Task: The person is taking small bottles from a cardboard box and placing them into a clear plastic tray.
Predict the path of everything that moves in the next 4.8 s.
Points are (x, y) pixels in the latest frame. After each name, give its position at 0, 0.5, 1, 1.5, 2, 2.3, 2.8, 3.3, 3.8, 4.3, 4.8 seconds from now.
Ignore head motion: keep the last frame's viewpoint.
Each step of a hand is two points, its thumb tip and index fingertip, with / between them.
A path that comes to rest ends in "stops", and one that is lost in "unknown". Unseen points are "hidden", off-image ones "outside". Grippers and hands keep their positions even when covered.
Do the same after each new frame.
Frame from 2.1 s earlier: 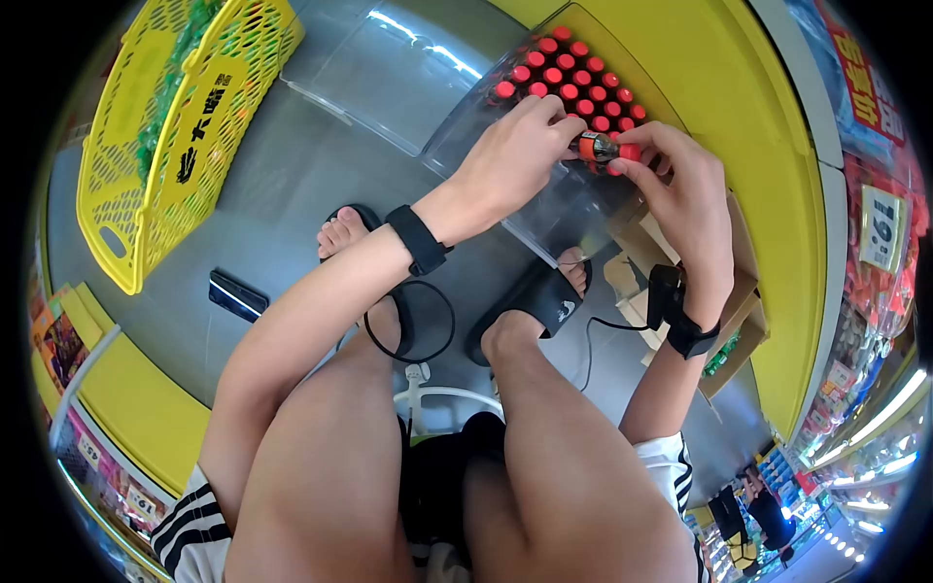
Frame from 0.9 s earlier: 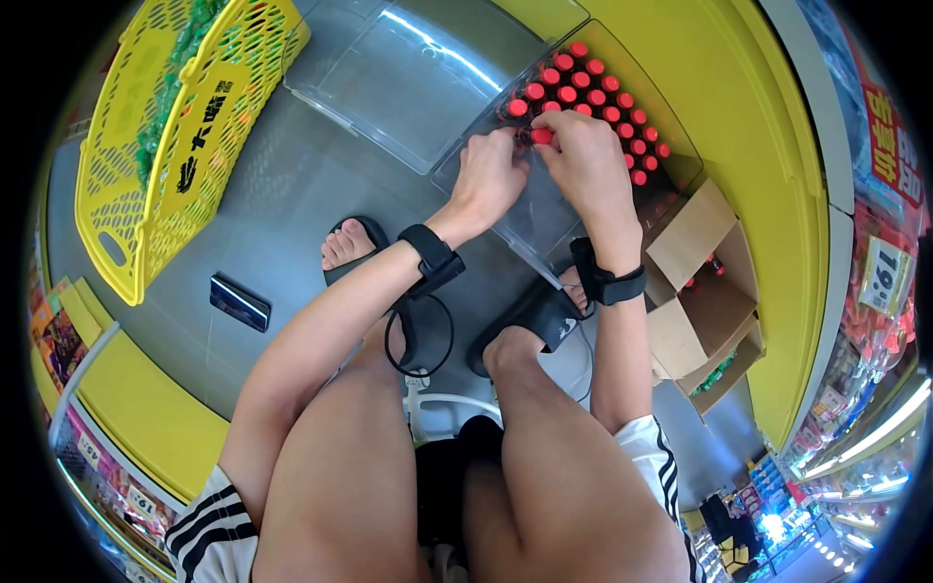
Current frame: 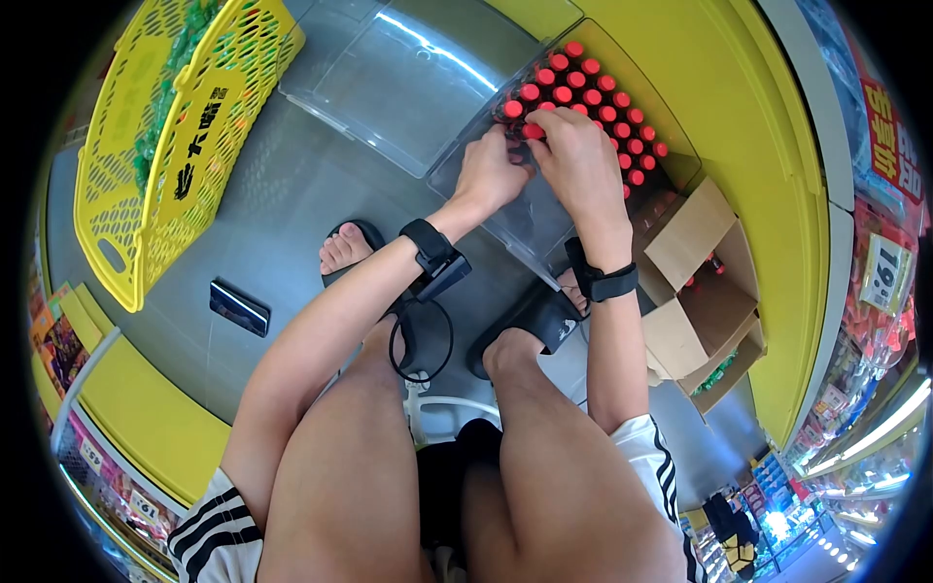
left hand: (537, 158)/(514, 128) (538, 157)/(514, 130) (545, 160)/(514, 133) (637, 214)/(625, 206) (711, 273)/(709, 263) (717, 279)/(717, 274) (700, 280)/(705, 277) (687, 272)/(686, 272) (673, 271)/(670, 270) (683, 275)/(680, 279) (687, 276)/(686, 280)
right hand: (533, 135)/(535, 113) (532, 131)/(536, 113) (533, 127)/(542, 117) (662, 186)/(667, 177) (726, 273)/(730, 270) (713, 282)/(719, 266) (704, 289)/(705, 269) (697, 290)/(699, 272) (698, 291)/(691, 274) (700, 285)/(695, 270) (700, 291)/(697, 283)

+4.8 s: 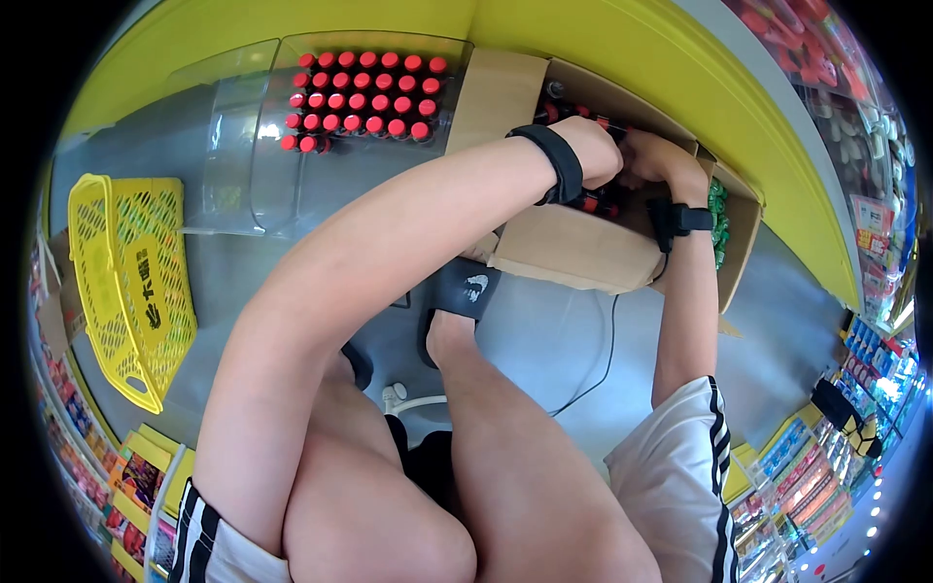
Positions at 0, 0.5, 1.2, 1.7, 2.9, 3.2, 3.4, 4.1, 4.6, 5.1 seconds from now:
small dark bottle with red cap: (621, 154) (622, 162) (597, 165) (491, 133) (331, 164) (333, 170) (338, 168) (338, 156) (338, 150) (337, 145)
left hand: (570, 162)/(586, 167) (564, 166)/(582, 164) (553, 162)/(559, 153) (448, 152)/(436, 124) (335, 180)/(333, 161) (340, 181)/(332, 171) (347, 176)/(338, 169) (350, 162)/(341, 161) (351, 152)/(342, 153) (348, 147)/(340, 154)
right hand: (629, 171)/(622, 164) (640, 173)/(625, 163) (622, 175)/(612, 153) (533, 131)/(517, 109) (335, 154)/(330, 143) (333, 162)/(326, 155) (333, 164)/(327, 151) (329, 155)/(327, 139) (324, 148)/(318, 134) (326, 146)/(328, 132)

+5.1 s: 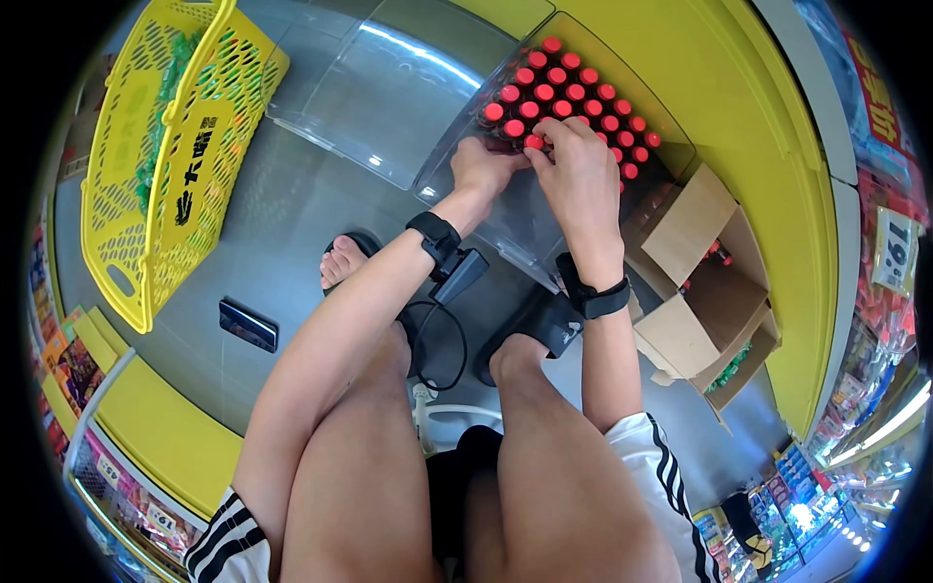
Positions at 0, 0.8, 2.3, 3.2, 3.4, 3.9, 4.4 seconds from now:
left hand: (531, 152)/(507, 148) (524, 151)/(504, 149) (524, 151)/(504, 148) (527, 149)/(506, 145) (526, 149)/(505, 145) (522, 150)/(502, 146) (554, 193)/(543, 192)
right hand: (535, 146)/(546, 136) (531, 144)/(540, 130) (537, 142)/(545, 132) (535, 140)/(543, 130) (537, 142)/(545, 133) (537, 144)/(543, 132) (562, 156)/(569, 145)

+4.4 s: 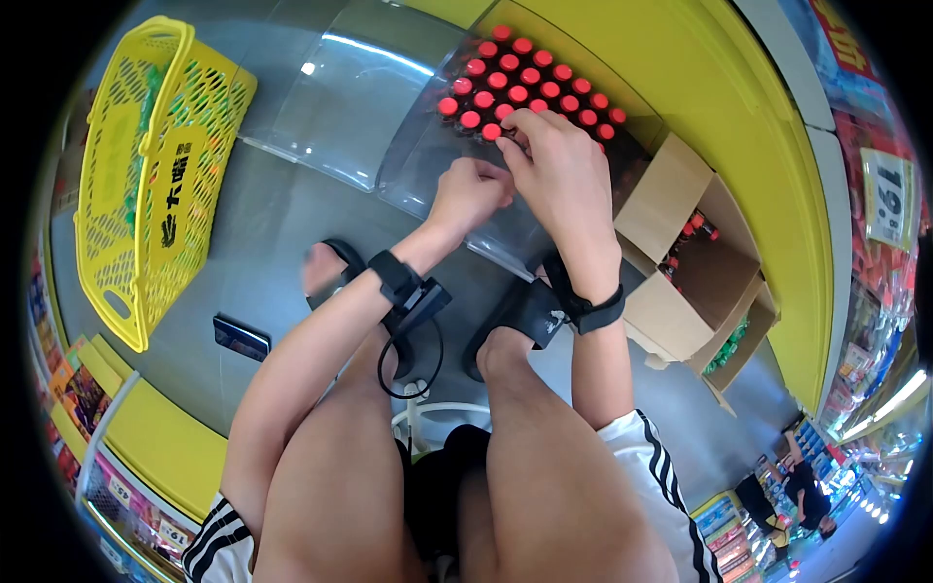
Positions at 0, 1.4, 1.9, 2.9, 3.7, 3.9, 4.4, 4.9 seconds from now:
small dark bottle with red cap: hidden hidden hidden (722, 246) (665, 203) (623, 187) (526, 160) (509, 161)
left hand: (514, 179)/(505, 180) (680, 234)/(683, 224) (671, 235)/(674, 231) (700, 241)/(717, 230) (621, 207)/(643, 180) (586, 193)/(601, 161) (506, 172)/(502, 150) (495, 173)/(486, 160)
right hand: (507, 139)/(514, 127) (692, 224)/(691, 195) (695, 217)/(688, 200) (733, 247)/(734, 237) (686, 215)/(700, 199) (642, 194)/(659, 174) (533, 161)/(541, 144) (515, 165)/(517, 146)

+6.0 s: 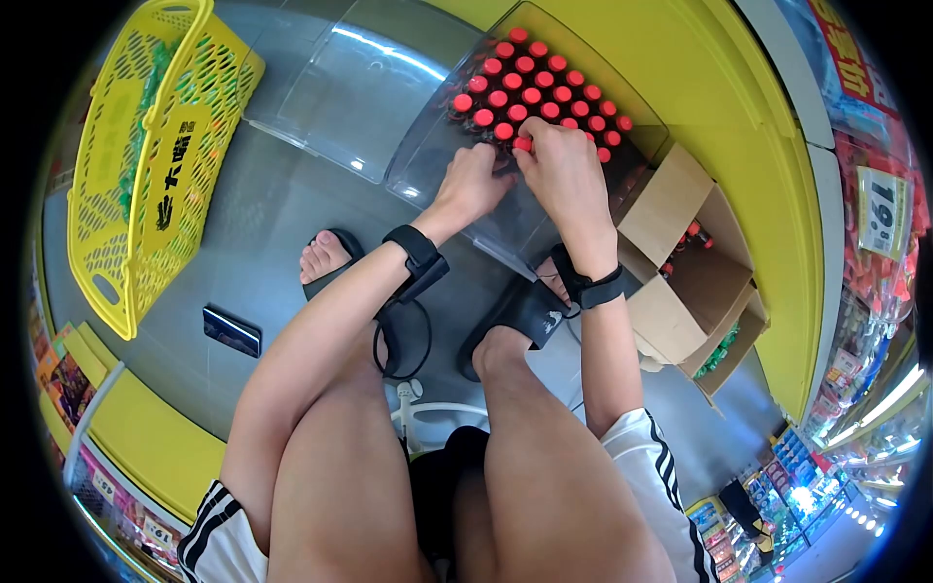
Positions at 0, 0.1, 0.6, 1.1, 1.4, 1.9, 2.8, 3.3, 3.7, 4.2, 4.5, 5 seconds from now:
left hand: (511, 173)/(503, 154) (511, 172)/(503, 153) (510, 174)/(504, 152) (510, 172)/(503, 153) (513, 173)/(501, 153) (539, 185)/(529, 174) (704, 259)/(710, 254) (700, 252)/(699, 250) (688, 245)/(687, 239) (696, 234)/(693, 230) (691, 237)/(689, 234) (678, 240)/(679, 234)
right hand: (520, 145)/(528, 132) (520, 144)/(529, 131) (524, 146)/(533, 138) (522, 146)/(534, 135) (519, 149)/(529, 129) (560, 158)/(572, 155) (717, 257)/(718, 243) (701, 266)/(711, 243) (696, 265)/(707, 235) (696, 250)/(697, 239) (700, 242)/(697, 234) (711, 261)/(703, 247)

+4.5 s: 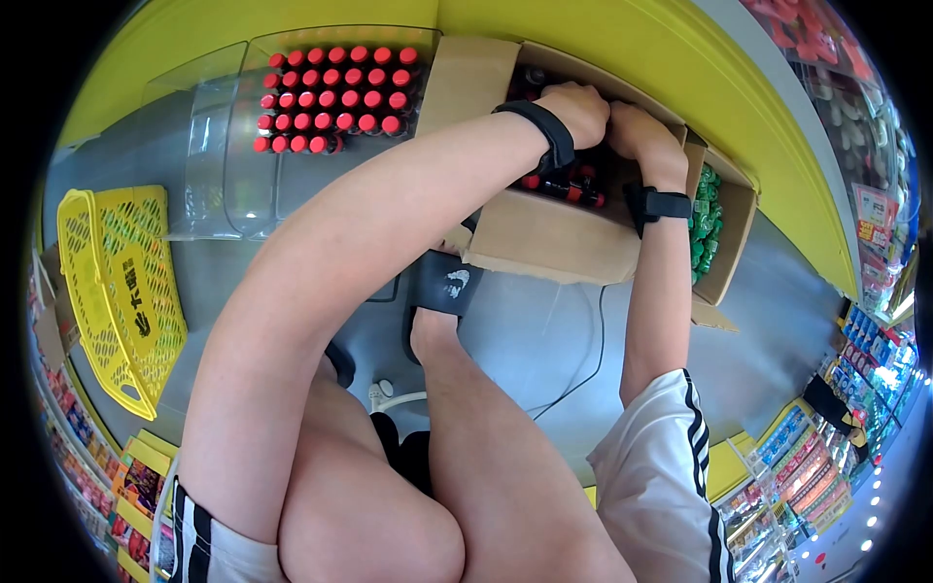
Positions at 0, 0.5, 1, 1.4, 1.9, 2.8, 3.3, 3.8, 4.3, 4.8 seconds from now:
small dark bottle with red cap: hidden (611, 131) (611, 140) (588, 139) (486, 124) (335, 158) (346, 162) (349, 157) (352, 149) (348, 149)
left hand: (576, 120)/(580, 119) (565, 133)/(572, 126) (562, 134)/(576, 124) (525, 134)/(546, 118) (442, 146)/(440, 110) (340, 172)/(334, 152) (352, 192)/(345, 161) (356, 190)/(351, 159) stops
right hand: (609, 123)/(607, 116) (630, 137)/(617, 127) (639, 144)/(622, 132) (625, 143)/(609, 120) (545, 117)/(530, 94) (329, 155)/(331, 142) (348, 158)/(342, 144) (342, 153)/(335, 136) (339, 147)/(339, 130) (337, 146)/(338, 135)

